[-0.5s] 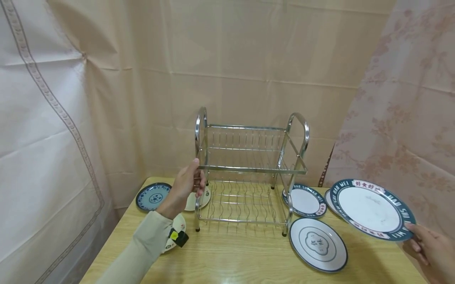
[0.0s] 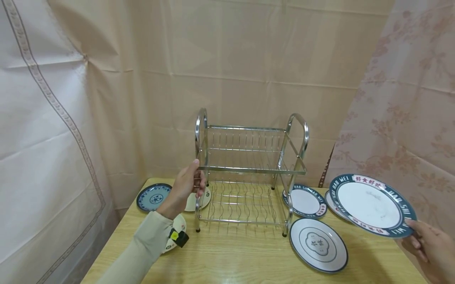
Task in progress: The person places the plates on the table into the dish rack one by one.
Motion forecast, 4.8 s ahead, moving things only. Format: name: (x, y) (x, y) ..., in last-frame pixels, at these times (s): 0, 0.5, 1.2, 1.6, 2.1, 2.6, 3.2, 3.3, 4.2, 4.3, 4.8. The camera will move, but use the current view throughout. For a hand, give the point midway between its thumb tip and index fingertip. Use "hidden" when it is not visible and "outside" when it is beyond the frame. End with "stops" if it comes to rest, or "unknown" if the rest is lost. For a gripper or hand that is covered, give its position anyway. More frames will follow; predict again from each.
large white plate with teal lettered rim: (373, 205) (372, 202) (370, 197) (369, 192) (362, 185) (354, 180) (349, 175) (348, 175) (334, 165) (334, 165) (327, 158)
right hand: (405, 225) (405, 223) (406, 221) (404, 214) (396, 205) (389, 200) (382, 192) (381, 192) (363, 179) (362, 179) (356, 173)

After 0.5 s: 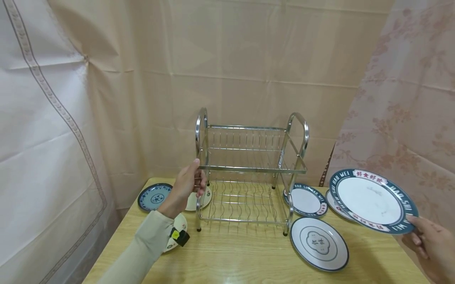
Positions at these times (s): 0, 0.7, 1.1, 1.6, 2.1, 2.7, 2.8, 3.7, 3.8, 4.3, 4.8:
large white plate with teal lettered rim: (373, 200) (371, 196) (370, 191) (362, 184) (355, 179) (349, 174) (348, 174) (334, 164) (334, 164) (327, 157) (324, 147)
right hand: (406, 222) (406, 220) (404, 213) (396, 204) (389, 199) (382, 191) (382, 190) (364, 178) (363, 177) (356, 172) (353, 162)

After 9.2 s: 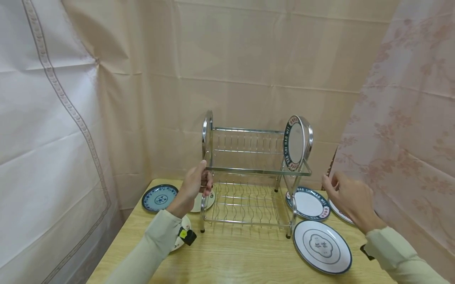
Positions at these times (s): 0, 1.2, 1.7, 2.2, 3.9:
right hand: (329, 183) (340, 207) (344, 213) (349, 222) (349, 249)

